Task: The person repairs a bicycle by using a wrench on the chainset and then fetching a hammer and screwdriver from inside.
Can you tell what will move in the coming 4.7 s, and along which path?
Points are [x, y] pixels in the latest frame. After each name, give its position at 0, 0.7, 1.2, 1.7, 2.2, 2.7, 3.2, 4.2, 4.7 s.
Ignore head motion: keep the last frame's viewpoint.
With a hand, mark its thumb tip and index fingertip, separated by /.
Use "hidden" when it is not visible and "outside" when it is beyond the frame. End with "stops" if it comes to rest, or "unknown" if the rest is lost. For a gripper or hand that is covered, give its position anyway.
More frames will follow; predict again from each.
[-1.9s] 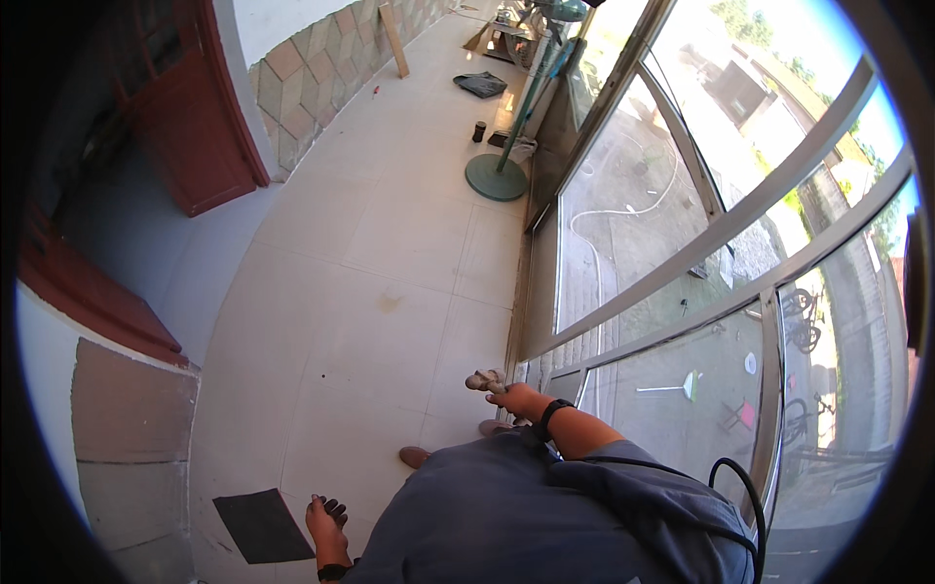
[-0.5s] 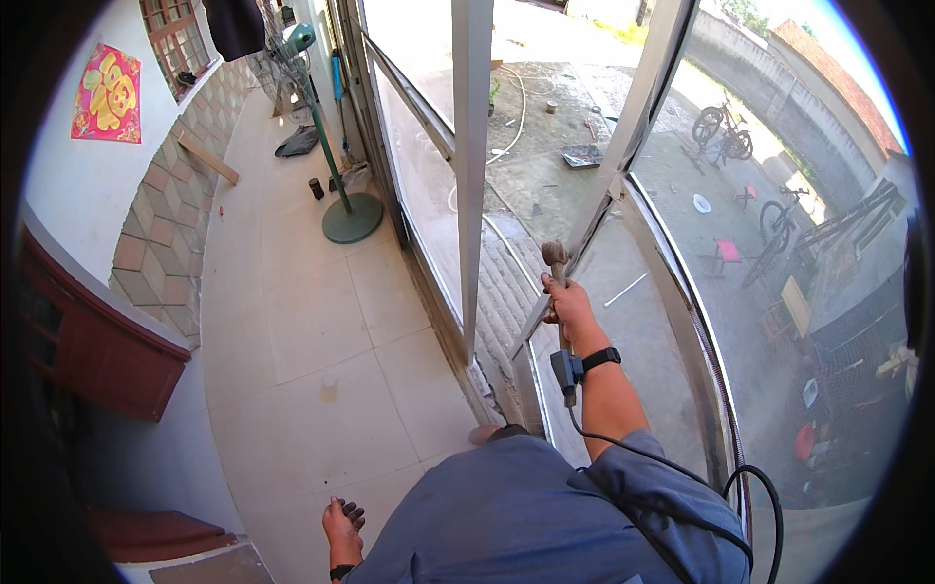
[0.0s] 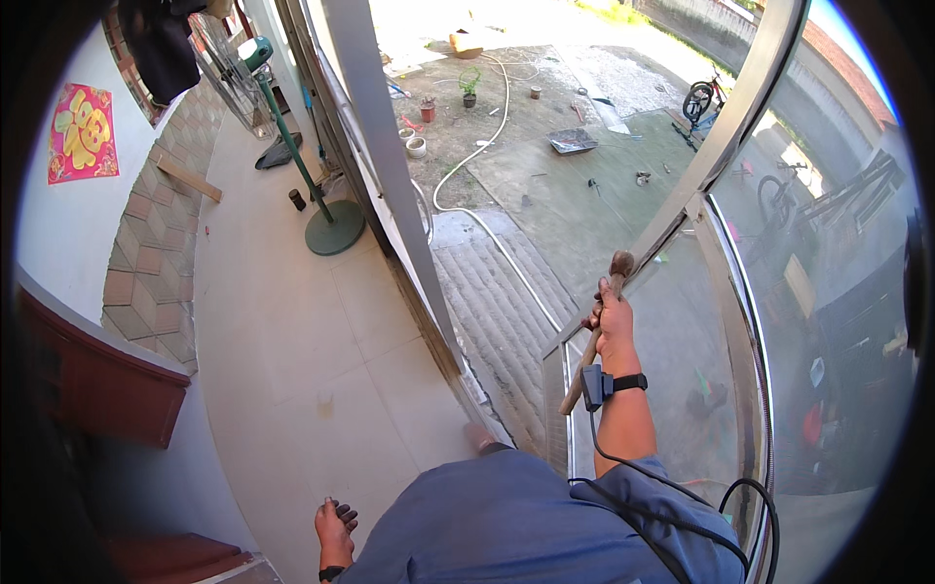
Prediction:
wooden-handled hammer: [600, 324] [643, 327] [646, 328] [648, 329] [645, 331] [634, 335] [634, 341] [399, 399] [304, 409]
metal-framed glass door: [735, 328] [769, 351] [774, 355] [782, 348] [783, 336] [777, 331] [784, 327] hidden hidden
left hand: [324, 500]/[336, 503] [324, 451]/[334, 457] [326, 435]/[336, 442] [329, 435]/[338, 442] [328, 436]/[338, 443] [331, 449]/[340, 456] [337, 451]/[346, 458] [321, 534]/[337, 534] [294, 566]/[306, 563]
right hand: [604, 281]/[600, 296] [659, 288]/[653, 301] [663, 291]/[657, 305] [666, 291]/[659, 306] [660, 292]/[655, 307] [637, 301]/[636, 315] [634, 305]/[633, 318] [421, 394]/[440, 391] [308, 423]/[319, 415]

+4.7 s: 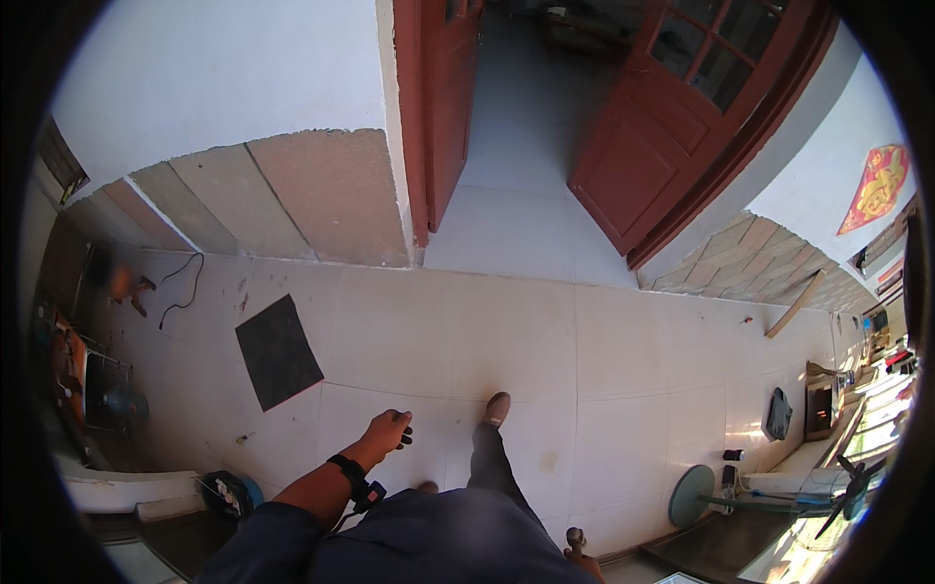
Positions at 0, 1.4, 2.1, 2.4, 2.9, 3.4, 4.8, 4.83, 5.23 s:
wooden-handled hammer: [576, 543] [588, 161] [583, 44] [606, 42] [614, 49] [582, 67] [564, 94] [564, 93] [580, 88]
screwdriver: hidden [609, 101] [609, 101] [609, 101] [609, 101] [609, 101] [556, 65] [554, 64] [534, 51]
left hand: [406, 414]/[405, 424] [513, 90]/[509, 100] [586, 33]/[581, 33] [610, 30]/[607, 29] [613, 40]/[609, 44] [581, 63]/[575, 64] [566, 92]/[562, 97] [565, 91]/[562, 97] [577, 86]/[580, 92]
right hand: [561, 541]/[562, 554] [580, 158]/[587, 172] [582, 57]/[585, 61] [602, 56]/[603, 57] [618, 56]/[621, 57] [627, 93]/[629, 96] [560, 66]/[555, 65] [557, 64]/[552, 63] [534, 48]/[529, 48]

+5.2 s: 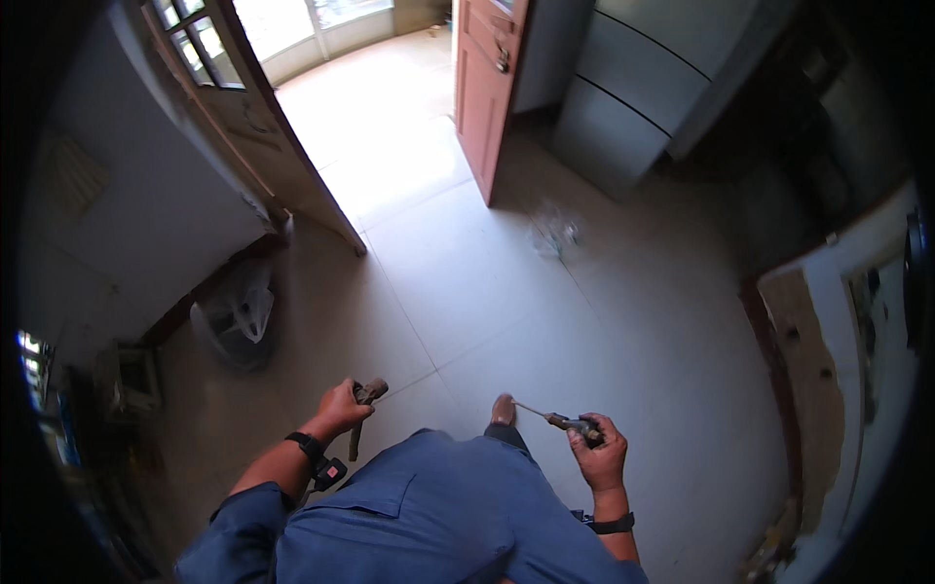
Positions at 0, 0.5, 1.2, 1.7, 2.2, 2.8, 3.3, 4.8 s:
wooden-handled hammer: [361, 409] [240, 346] [245, 2] outside outside outside outside outside
screwdriver: [562, 422] [423, 233] outside outside outside outside outside outside
left hand: [370, 409]/[356, 392] [246, 345]/[236, 336] [242, 7]/[241, 4] outside outside outside outside outside
right hand: [571, 432]/[584, 420] [429, 189]/[446, 189] outside outside outside outside outside outside

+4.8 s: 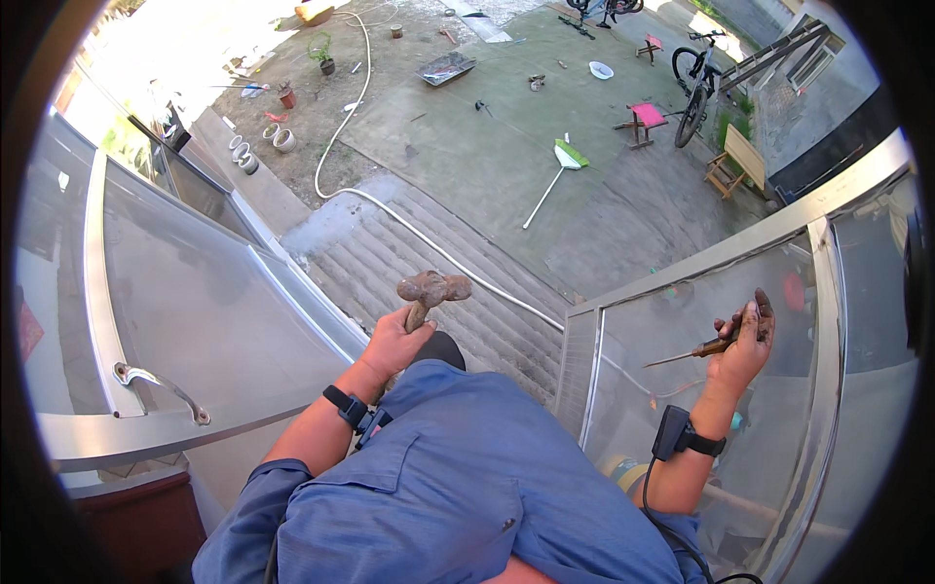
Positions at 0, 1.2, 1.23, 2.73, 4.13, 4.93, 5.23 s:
wooden-handled hammer: [418, 311] [419, 152] [421, 149] [582, 52] [604, 74] [603, 53] [601, 40]
screwdriver: [707, 347] [661, 227] [659, 219] [597, 52] [607, 78] [606, 57] [605, 44]
pink woven folding stool: [644, 120] [644, 120] [644, 120] [644, 120] [639, 136] [645, 109] [658, 92]
metal-framed glass door: [825, 358] [722, 311] [725, 309] hidden hidden hidden hidden
metal-framed glass door: [102, 285] [238, 167] [238, 167] hidden hidden hidden hidden
left hand: [433, 321]/[425, 322] [429, 154]/[422, 161] [431, 152]/[424, 158] [590, 54]/[587, 57] [608, 79]/[606, 78] [609, 58]/[605, 57] [608, 44]/[604, 45]
right hand: [753, 304]/[757, 292] [694, 203]/[693, 206] [691, 196]/[689, 198] [601, 55]/[602, 55] [647, 143]/[653, 152] [653, 110]/[657, 117] [669, 91]/[673, 96]

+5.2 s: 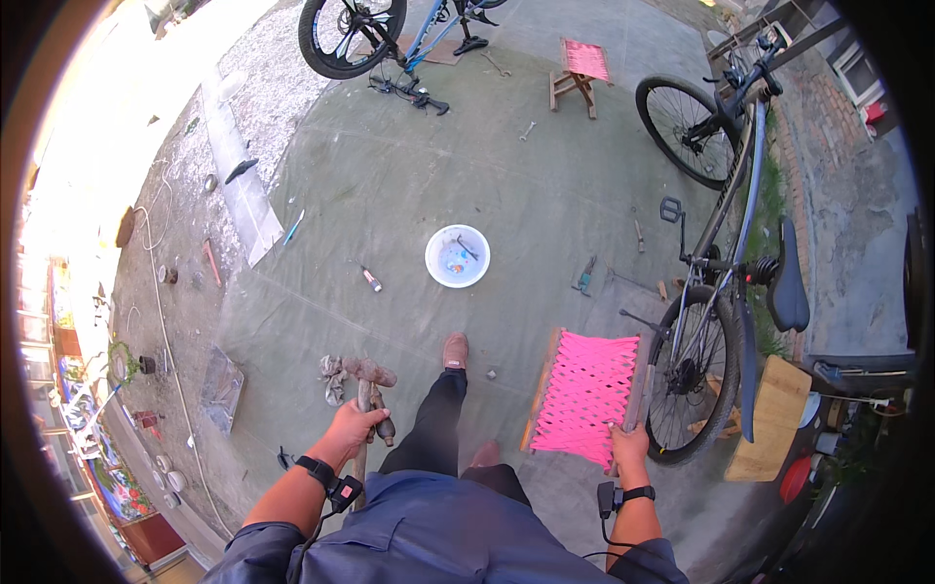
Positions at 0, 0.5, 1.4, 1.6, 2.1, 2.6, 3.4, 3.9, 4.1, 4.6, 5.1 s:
wooden-handled hammer: [362, 409] [351, 286] [270, 265] [239, 262] [194, 219] [190, 133] [279, 11] outside outside outside outside
screwdriver: [380, 413] [368, 285] [279, 251] [248, 252] [203, 209] [195, 126] [284, 5] outside outside outside outside
pink woven folding stool: [589, 394] [601, 227] [357, 110] [296, 118] [233, 97] [260, 45] outside outside outside outside outside
left hand: [388, 414]/[380, 411] [371, 270]/[364, 276] [267, 230]/[268, 240] [236, 230]/[238, 240] [195, 190]/[197, 194] [197, 112]/[196, 117] [285, 4]/[284, 7] outside outside outside outside
right hand: [611, 426]/[624, 426] [642, 259]/[650, 256] [389, 91]/[410, 91] [324, 92]/[344, 93] [256, 82]/[269, 82] [274, 42]/[286, 44] [338, 1]/[348, 6] outside outside outside outside

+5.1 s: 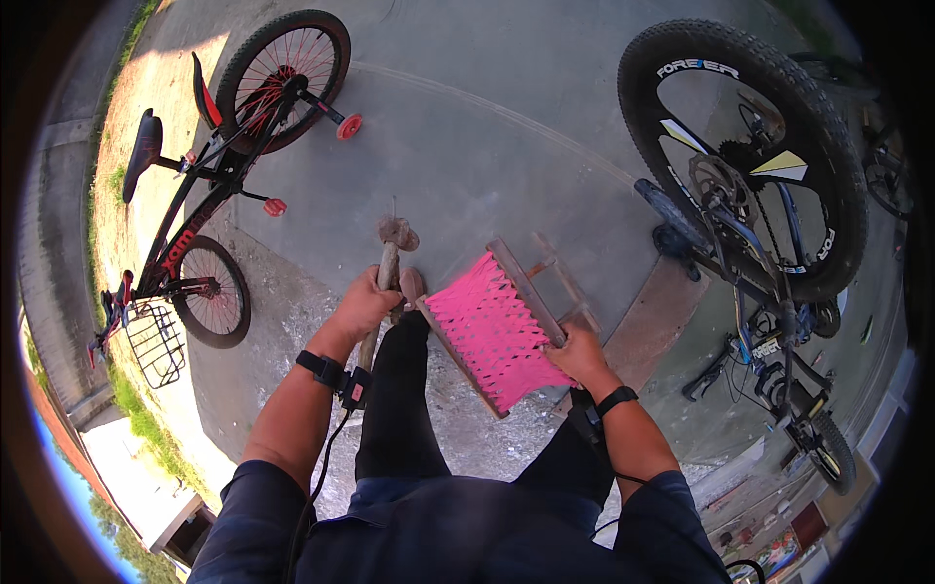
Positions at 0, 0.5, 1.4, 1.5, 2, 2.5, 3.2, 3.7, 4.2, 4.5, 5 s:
wooden-handled hammer: [384, 285] [416, 214] [501, 267] stops
screwdriver: [397, 289] [414, 202] [479, 232] stops
pink woven folding stool: [497, 328] [519, 335] [587, 360] stops
blue mountain bicycle: [767, 314] [767, 314] [767, 314] [767, 314] [777, 314] [760, 302] [760, 307] [769, 292] [763, 273] [766, 276] [776, 279]
left hand: [397, 299]/[393, 288] [402, 234]/[402, 221] [763, 161]/[712, 142] [816, 134]/[754, 117] [810, 120]/[762, 120] [810, 141]/[787, 159] [787, 122]/[774, 128] [775, 112]/[762, 117] [764, 147]/[752, 149] [761, 144]/[747, 149] [809, 168]/[781, 177]
right hand: [544, 347]/[557, 331] [567, 362]/[575, 347] [686, 427]/[696, 414] [720, 444]/[727, 434] [841, 478]/[830, 472] [840, 458]/[829, 456] [835, 474]/[831, 469] [859, 448]/[856, 442] [858, 430]/[855, 425] [868, 420]/[865, 415] [874, 419]/[866, 412]

